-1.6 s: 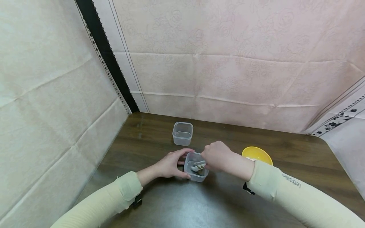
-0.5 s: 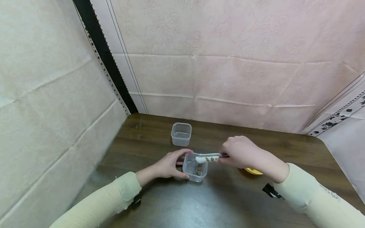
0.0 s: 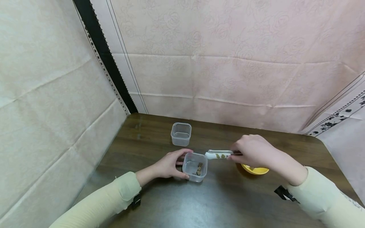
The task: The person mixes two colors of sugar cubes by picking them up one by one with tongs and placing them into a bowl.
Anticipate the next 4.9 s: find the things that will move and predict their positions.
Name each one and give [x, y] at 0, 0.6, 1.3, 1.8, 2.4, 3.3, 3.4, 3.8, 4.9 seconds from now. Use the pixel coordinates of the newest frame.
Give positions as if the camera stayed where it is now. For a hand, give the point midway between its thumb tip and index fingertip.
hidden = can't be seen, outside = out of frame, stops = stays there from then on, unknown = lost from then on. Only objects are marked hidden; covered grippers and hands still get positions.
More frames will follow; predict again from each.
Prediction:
small white tongs with patterned arms: [222, 154] [241, 153] [262, 156] [267, 159] [268, 162] [263, 157] [259, 155] [245, 152] [204, 160]
brown sugar cube: [208, 153] [228, 152] [248, 154] [254, 158] [258, 163] [258, 166] [258, 166] [258, 166] hidden
right hand: [232, 159] [252, 160] [269, 164] [276, 166] [277, 169] [271, 163] [267, 162] [256, 158] [215, 164]

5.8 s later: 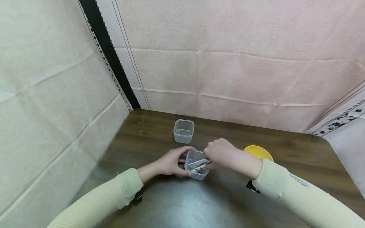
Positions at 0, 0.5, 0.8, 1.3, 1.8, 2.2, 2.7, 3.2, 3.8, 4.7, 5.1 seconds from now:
small white tongs with patterned arms: [200, 165] [199, 162] [201, 161] [198, 165] [198, 164] [201, 160] [212, 158] [225, 155] [245, 153] [272, 156] [273, 158]
brown sugar cube: hidden hidden hidden hidden hidden [192, 162] [199, 158] [212, 154] [232, 152] [260, 155] [262, 157]
right hand: [207, 165] [208, 162] [210, 162] [205, 164] [205, 164] [211, 163] [223, 162] [238, 161] [259, 161] [282, 163] [282, 164]

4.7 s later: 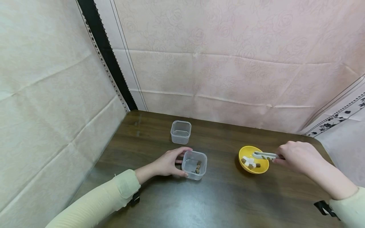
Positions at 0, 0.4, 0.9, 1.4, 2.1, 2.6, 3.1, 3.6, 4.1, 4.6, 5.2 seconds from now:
small white tongs with patterned arms: [267, 156] [268, 158] [267, 159] [264, 152] [232, 153] [215, 158] [207, 162] [202, 165] [199, 167] [197, 166] [200, 163]
brown sugar cube: [255, 155] [258, 157] [257, 160] [256, 162] hidden hidden hidden hidden hidden hidden hidden
right hand: [277, 163] [277, 164] [275, 163] [274, 159] [244, 160] [226, 163] [215, 164] [209, 164] [205, 162] [204, 161] [207, 161]

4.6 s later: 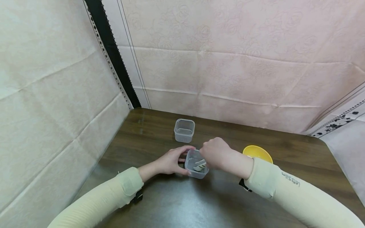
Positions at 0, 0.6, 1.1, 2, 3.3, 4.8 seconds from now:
small white tongs with patterned arms: [201, 165] [203, 162] [203, 165] [200, 166] [206, 156] [242, 150]
brown sugar cube: hidden hidden hidden hidden [196, 157] [229, 149]
right hand: [208, 160] [211, 160] [208, 159] [206, 163] [218, 159] [255, 158]

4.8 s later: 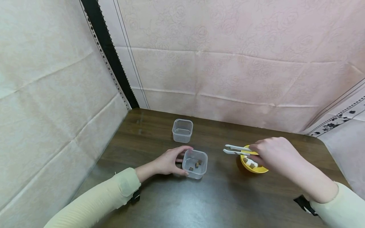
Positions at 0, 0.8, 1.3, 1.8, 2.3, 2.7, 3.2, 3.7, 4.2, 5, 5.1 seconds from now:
small white tongs with patterned arms: [240, 150] [263, 153] [265, 155] [265, 155] [260, 151] [245, 149] [225, 152] [210, 156] [203, 160] [197, 164] [197, 164]
brown sugar cube: [227, 149] [251, 151] [255, 153] [254, 155] stops
right hand: [252, 157] [274, 160] [273, 160] [273, 160] [271, 158] [256, 157] [237, 159] [222, 161] [213, 163] [204, 162] [203, 163]

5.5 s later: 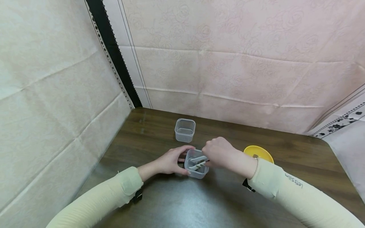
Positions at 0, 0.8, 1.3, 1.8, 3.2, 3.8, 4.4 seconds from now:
small white tongs with patterned arms: [200, 162] [201, 164] [200, 164] [203, 161] [225, 156] [243, 153] [264, 152]
brown sugar cube: hidden hidden hidden [194, 163] [213, 156] [230, 152] [250, 151]
right hand: [207, 161] [207, 162] [206, 163] [211, 162] [238, 161] [256, 160] [275, 159]

